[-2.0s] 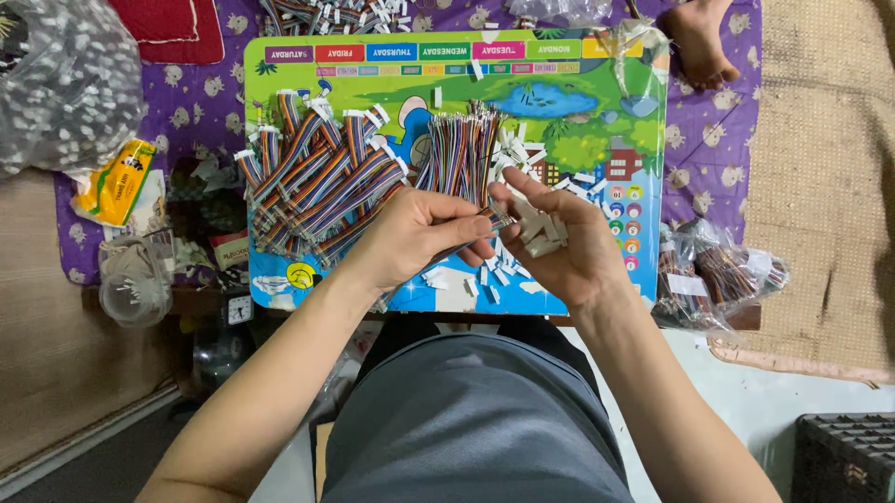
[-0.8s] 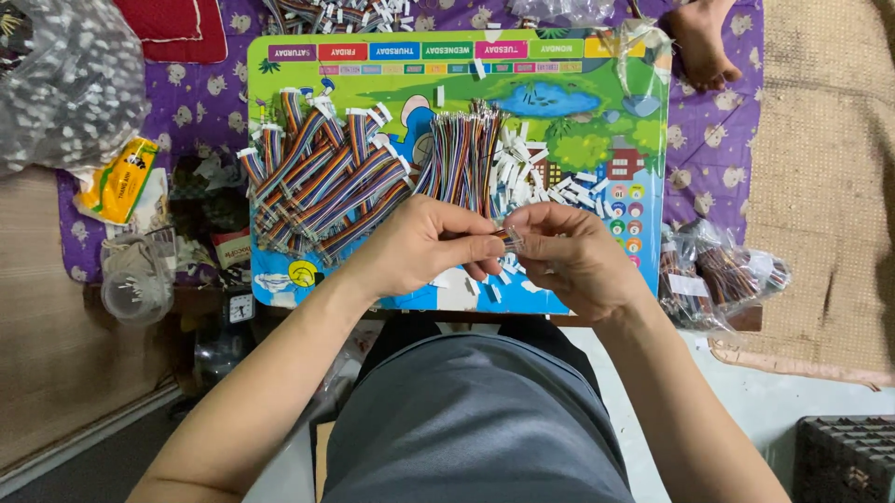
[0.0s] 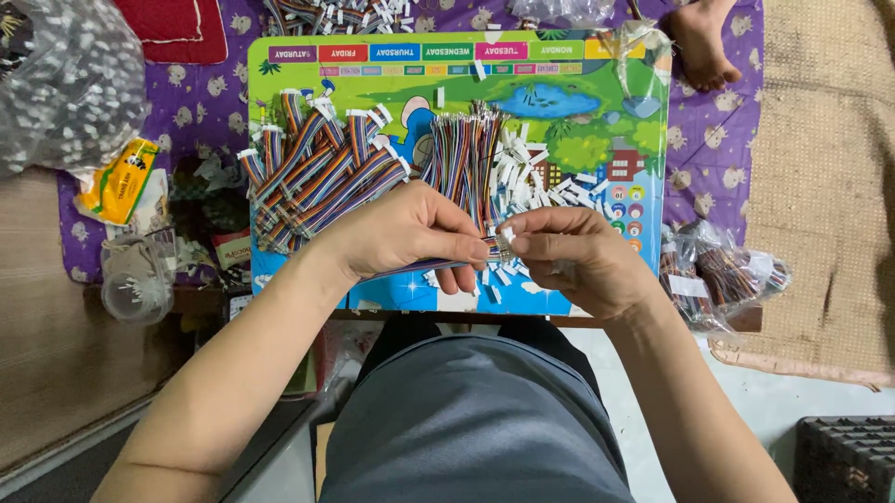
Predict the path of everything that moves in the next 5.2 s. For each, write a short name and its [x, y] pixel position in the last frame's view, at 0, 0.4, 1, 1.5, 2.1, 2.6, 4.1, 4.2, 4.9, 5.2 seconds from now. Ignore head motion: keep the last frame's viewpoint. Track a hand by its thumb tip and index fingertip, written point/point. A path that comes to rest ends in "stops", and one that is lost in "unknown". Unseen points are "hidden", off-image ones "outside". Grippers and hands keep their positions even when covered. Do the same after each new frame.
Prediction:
rainbow ribbon cable: [427, 264] [423, 267] [433, 295] [432, 297] [449, 289] [445, 262] [411, 419] [396, 432] [401, 456] [376, 450]
small white connector: [505, 238] [501, 240] [503, 251] [499, 251] [501, 240] [493, 237] [483, 275] [482, 272] [492, 275] [490, 270]
left hand: [487, 257]/[485, 269] [480, 262]/[484, 271] [480, 266]/[481, 276] [475, 264]/[477, 276] [475, 253]/[477, 273] [475, 244]/[481, 258] [464, 265]/[467, 286] [462, 262]/[463, 286] [471, 278]/[470, 302] [466, 277]/[470, 300]
right hand: [521, 250]/[509, 231] [517, 252]/[505, 234] [512, 258]/[505, 243] [504, 261]/[505, 249] [498, 245]/[502, 232] [494, 243]/[498, 236] [479, 281]/[480, 276] [481, 280]/[482, 276] [485, 282]/[492, 276] [488, 277]/[493, 269]

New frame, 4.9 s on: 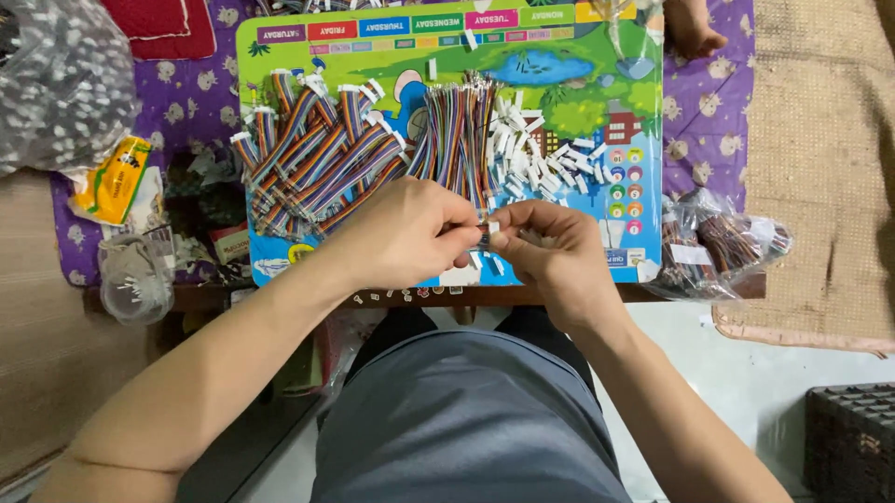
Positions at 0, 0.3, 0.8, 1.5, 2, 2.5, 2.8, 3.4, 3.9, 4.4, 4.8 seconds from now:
rainbow ribbon cable: [413, 238] [390, 226] [387, 205] [353, 199] stops
rainbow ribbon cable: hidden hidden hidden hidden hidden [457, 150] [457, 132] [451, 136] [448, 182] [478, 264] [473, 273]
small white connector: [494, 229] [491, 225] [482, 215] hidden hidden hidden hidden hidden hidden hidden hidden
left hand: [472, 231]/[472, 257] [467, 231]/[472, 255] [468, 225]/[460, 237] [447, 221]/[432, 190] [449, 212]/[426, 205] [463, 176]/[452, 202] [478, 197]/[466, 227] [479, 176]/[487, 194] [425, 103]/[443, 105] [507, 229]/[508, 241] [503, 248]/[504, 254]
right hand: [487, 238]/[493, 232] [489, 233]/[493, 225] [484, 225]/[486, 217] [549, 200]/[539, 205] [504, 206]/[494, 212] [471, 188]/[461, 211] [475, 213]/[472, 223] [479, 236]/[489, 248] [496, 275]/[498, 282] [517, 186]/[535, 234] [521, 200]/[519, 240]

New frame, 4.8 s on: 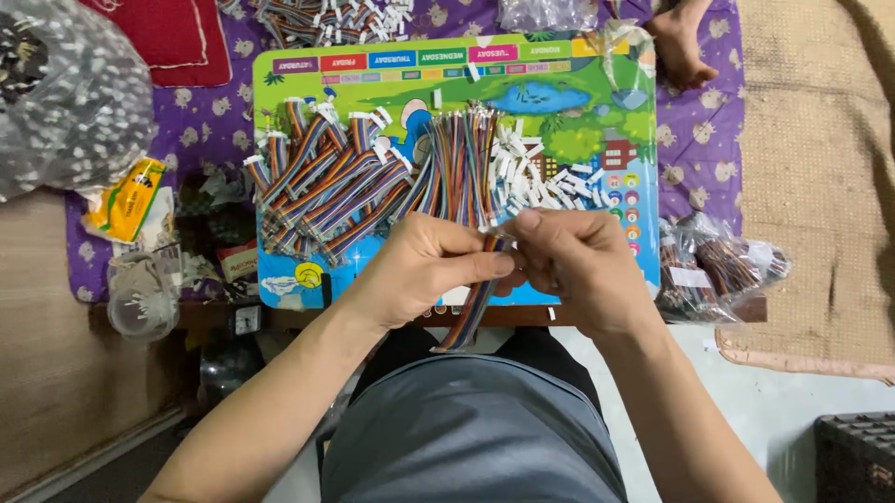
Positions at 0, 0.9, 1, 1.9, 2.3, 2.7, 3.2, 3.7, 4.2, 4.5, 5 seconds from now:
rainbow ribbon cable: [477, 291] [446, 293] [449, 294] [447, 294] [453, 299] [441, 292] [427, 286] [414, 291] [419, 279] [419, 267] [419, 267]
handful of white connectors: hidden [537, 276] [538, 277] [539, 284] [535, 285] [540, 298] [550, 304] [557, 298] hidden hidden hidden
small white connector: hidden [495, 236] [495, 236] [498, 250] stops
left hand: [506, 267]/[507, 272] [488, 255]/[490, 271] [489, 262]/[492, 277] [490, 262]/[486, 278] [497, 271]/[494, 285] [495, 277]/[495, 284] [491, 278]/[493, 286] [486, 280]/[483, 285] [478, 278]/[483, 284] [479, 265]/[483, 275] [473, 266]/[484, 283]
right hand: [523, 222]/[522, 260] [521, 252]/[503, 223] [513, 249]/[504, 224] [510, 252]/[500, 237] [506, 251]/[491, 239] [501, 268]/[490, 245] [505, 268]/[494, 255] [516, 271]/[504, 254] [510, 267]/[503, 255] [499, 263]/[500, 255] [495, 264]/[497, 256]

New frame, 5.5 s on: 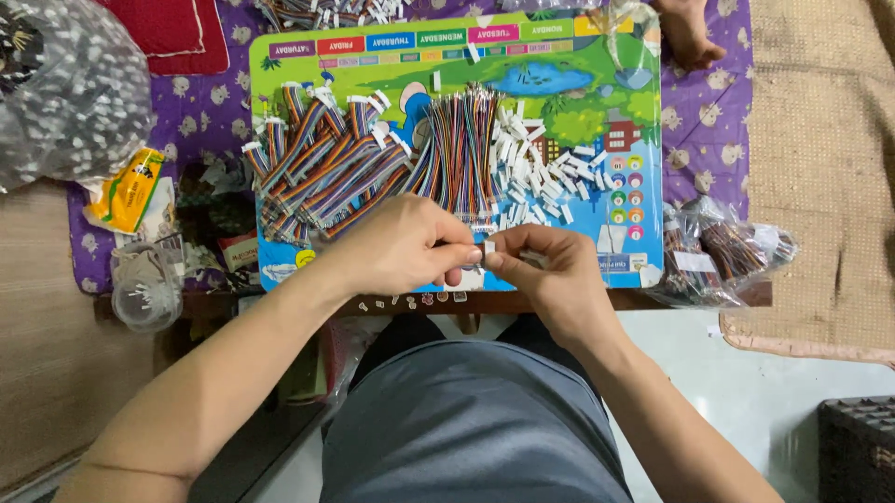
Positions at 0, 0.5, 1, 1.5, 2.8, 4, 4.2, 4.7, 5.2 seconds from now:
rainbow ribbon cable: [413, 254] [411, 249] [408, 251] [348, 203] stops
rainbow ribbon cable: hidden hidden hidden hidden [448, 167] [461, 280] [461, 283] [453, 256] [446, 250]
small white connector: [489, 249] [498, 236] [485, 234] [398, 159] [389, 173] stops
left hand: [467, 247]/[474, 273] [478, 242]/[473, 249] [469, 242]/[457, 253] [394, 175]/[391, 177] [477, 223]/[487, 245] [505, 243]/[495, 273] [505, 245]/[507, 266] [505, 226]/[507, 248] [487, 218]/[492, 231]
right hand: [484, 255]/[487, 253] [496, 246]/[498, 238] [488, 244]/[489, 238] [530, 215]/[526, 216] [470, 253]/[470, 259] [494, 213]/[491, 224] [475, 216]/[473, 224] [510, 196]/[504, 213] [505, 199]/[502, 233]

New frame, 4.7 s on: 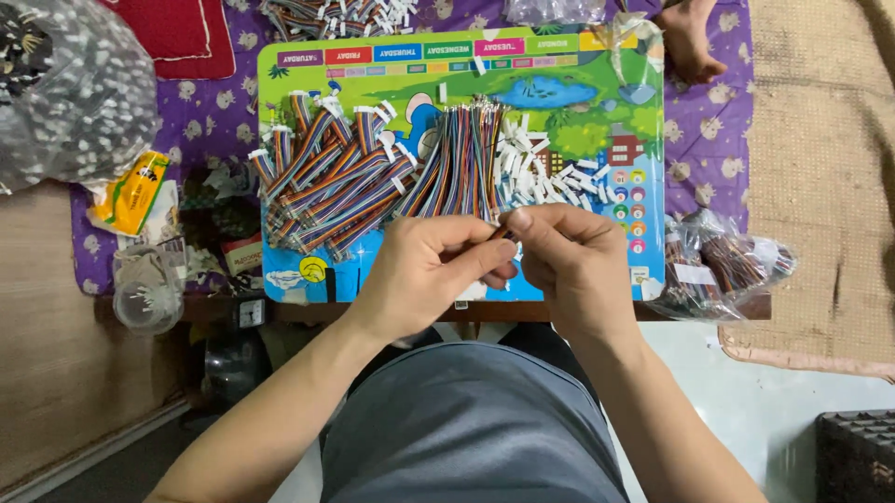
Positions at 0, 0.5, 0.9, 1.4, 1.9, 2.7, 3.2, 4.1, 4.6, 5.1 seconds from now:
rainbow ribbon cable: [461, 272] [455, 266] [453, 269] [453, 287] [447, 297] [411, 302] [412, 307] [414, 302] [411, 301] [413, 289]
handful of white connectors: hidden hidden [545, 263] [528, 288] [531, 253] [536, 267] [540, 276] [542, 281] [538, 280] [534, 279]
small white connector: hidden hidden hidden [506, 249] [503, 255] [500, 270] [501, 279] [498, 283] [498, 282] [494, 272]
left hand: [514, 245]/[515, 266] [496, 236]/[500, 248] [493, 237]/[497, 258] [498, 267]/[498, 283] [502, 288]/[497, 303] [482, 293]/[478, 304] [479, 302]/[477, 313] [475, 297]/[476, 308] [476, 298]/[474, 310] [477, 283]/[479, 299]
right hand: [518, 214]/[512, 230] [513, 217]/[509, 250] [548, 237]/[491, 195] [504, 255]/[491, 248] [504, 268]/[493, 229] [512, 282]/[497, 265] [510, 285]/[496, 270] [505, 291]/[500, 279] [504, 288]/[498, 278] [492, 277]/[492, 269]

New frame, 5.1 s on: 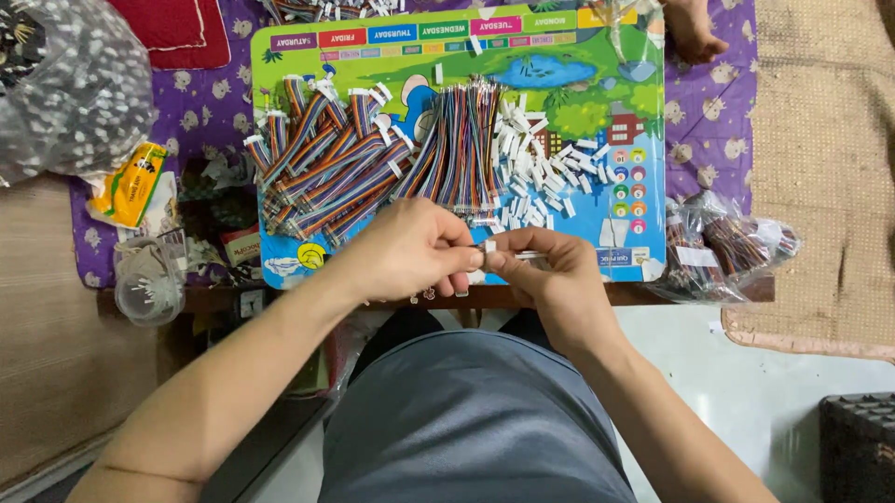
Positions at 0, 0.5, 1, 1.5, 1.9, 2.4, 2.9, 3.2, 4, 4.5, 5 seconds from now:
rainbow ribbon cable: [408, 268] [413, 258] [414, 261] [413, 259] [414, 261] [409, 262] [417, 254] [401, 242] [330, 188] stops
rainbow ribbon cable: hidden hidden hidden hidden hidden hidden hidden hidden [453, 144] [463, 152] [483, 169]
handful of white connectors: [530, 257] [527, 247] [527, 246] [526, 245] [523, 248] [519, 252] [525, 243] [509, 240] [475, 234] hidden hidden
small white connector: [489, 250] [488, 237] [490, 243] [490, 243] [492, 240] [486, 249] [490, 231] [476, 224] [377, 153] stops
left hand: [472, 260]/[474, 277] [468, 254]/[471, 275] [471, 233]/[472, 249] [467, 246]/[473, 269] [476, 251]/[475, 279] [468, 250]/[461, 279] [473, 242]/[463, 258] [458, 237]/[464, 252] [452, 205]/[443, 206] [440, 189]/[437, 187] [436, 169]/[472, 178]
right hand: [488, 255]/[488, 248] [491, 245]/[491, 240] [493, 251]/[492, 245] [488, 248]/[489, 243] [491, 246]/[492, 244] [481, 253]/[484, 251] [488, 237]/[489, 233] [485, 238]/[486, 234] [459, 185]/[446, 209] [472, 207]/[477, 219] [499, 243]/[500, 251]

